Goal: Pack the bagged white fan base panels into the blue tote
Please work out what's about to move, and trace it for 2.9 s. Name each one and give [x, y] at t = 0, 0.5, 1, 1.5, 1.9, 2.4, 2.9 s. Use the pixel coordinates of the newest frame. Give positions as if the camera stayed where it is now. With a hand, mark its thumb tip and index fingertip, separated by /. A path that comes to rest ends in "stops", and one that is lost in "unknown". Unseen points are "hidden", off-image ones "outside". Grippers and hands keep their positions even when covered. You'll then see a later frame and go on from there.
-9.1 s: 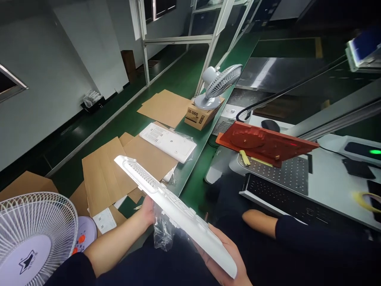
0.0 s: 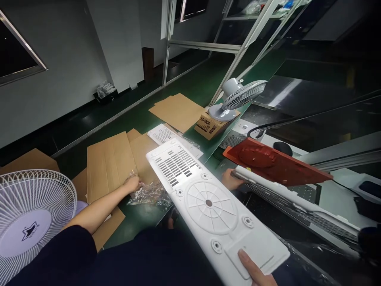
white vented fan base panel: hidden [201, 209] [196, 213] [196, 216] [188, 221] [178, 231] [187, 235]
clear plastic bag: [149, 194] [134, 182] [127, 168] [127, 165] [124, 165] [117, 172] [112, 190]
left hand: [143, 184]/[141, 185] [129, 179]/[128, 178] [136, 171]/[135, 168] [137, 178]/[136, 179] [131, 175]/[129, 181] [127, 173]/[123, 183] [128, 207]/[117, 213]

